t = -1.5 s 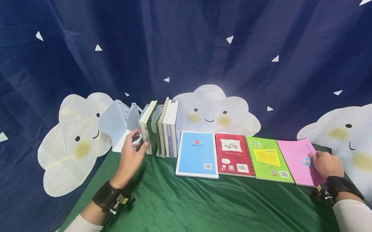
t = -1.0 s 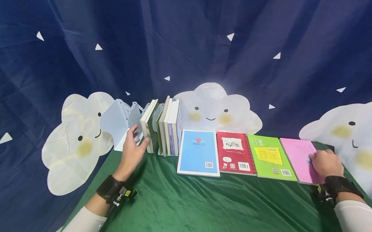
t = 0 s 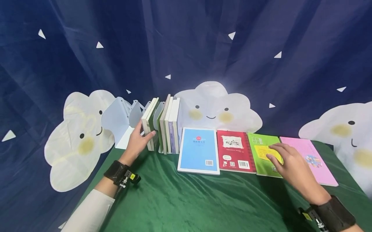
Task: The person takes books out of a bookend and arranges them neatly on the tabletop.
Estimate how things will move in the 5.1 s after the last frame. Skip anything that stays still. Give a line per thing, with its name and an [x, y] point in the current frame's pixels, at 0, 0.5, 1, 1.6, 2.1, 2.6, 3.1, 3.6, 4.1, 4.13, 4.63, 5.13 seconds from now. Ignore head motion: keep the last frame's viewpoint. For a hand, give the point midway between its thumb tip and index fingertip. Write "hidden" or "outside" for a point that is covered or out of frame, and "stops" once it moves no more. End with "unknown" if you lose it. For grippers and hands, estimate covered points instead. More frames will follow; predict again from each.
pale green book: [149, 122] [149, 122] [148, 124] [142, 134] [138, 142] [139, 149] [151, 152] [180, 163] [202, 178] [204, 179] [217, 185] [255, 178]
left hand: [150, 123] [151, 124] [151, 129] [141, 138] [134, 145] [132, 152] [144, 155] [172, 163] [194, 175] [195, 175] [207, 182] [184, 157]
right hand: [270, 154] [255, 168] [251, 173] [245, 175] [246, 178] [244, 177] [240, 172] [231, 170] [223, 177] [223, 178] [234, 184] [272, 176]

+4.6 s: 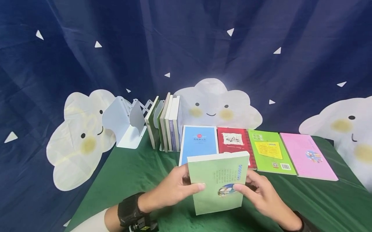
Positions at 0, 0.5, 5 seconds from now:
pale green book: [218, 182] [255, 173] hidden
left hand: [208, 179] [185, 155] [147, 131]
right hand: [235, 181] [273, 172] unknown

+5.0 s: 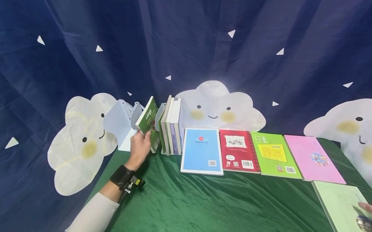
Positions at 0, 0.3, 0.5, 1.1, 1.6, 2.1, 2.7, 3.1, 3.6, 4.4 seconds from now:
dark green book: [149, 124] [144, 127] [139, 130] [135, 136] [146, 146] [181, 166] [213, 195] [221, 204] [229, 211] [269, 195]
left hand: [148, 134] [141, 136] [136, 137] [131, 147] [142, 156] [174, 172] [199, 199] [189, 214] [202, 216] [189, 167]

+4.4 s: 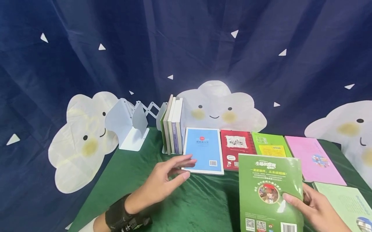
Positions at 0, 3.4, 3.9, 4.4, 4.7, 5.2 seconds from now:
dark green book: [270, 195] hidden [297, 208] stops
bright green book with cartoon children: [168, 124] [167, 122] [165, 122] [162, 124] [159, 128] [151, 133]
left hand: [191, 166] [166, 132] [163, 128] [161, 131] [157, 133] [145, 139]

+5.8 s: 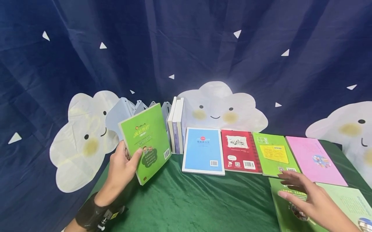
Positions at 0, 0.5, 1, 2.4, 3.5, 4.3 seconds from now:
bright green book with cartoon children: [146, 144] [154, 150] [183, 159] [231, 192] hidden [253, 208]
left hand: [137, 146] [144, 148] [170, 155] [205, 171] [174, 145] [163, 134]
right hand: [281, 184] [265, 184] [247, 182] [255, 192] unknown

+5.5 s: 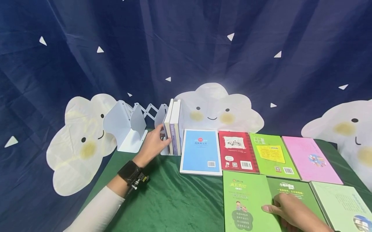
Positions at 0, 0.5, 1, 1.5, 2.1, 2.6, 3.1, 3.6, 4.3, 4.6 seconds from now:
lavender book with red deer: [169, 126] [168, 124] [162, 128] [149, 143] [153, 166] [184, 189] [204, 196] [202, 191] [199, 198] [200, 202]
left hand: [167, 132] [169, 133] [160, 139] [144, 148] [142, 170] [165, 190] [182, 195] [183, 173] [172, 151] [169, 147]
right hand: [265, 213] [267, 214] [270, 204] [260, 189] [246, 183] [228, 185] [221, 189] [220, 188] [213, 194] [213, 199]

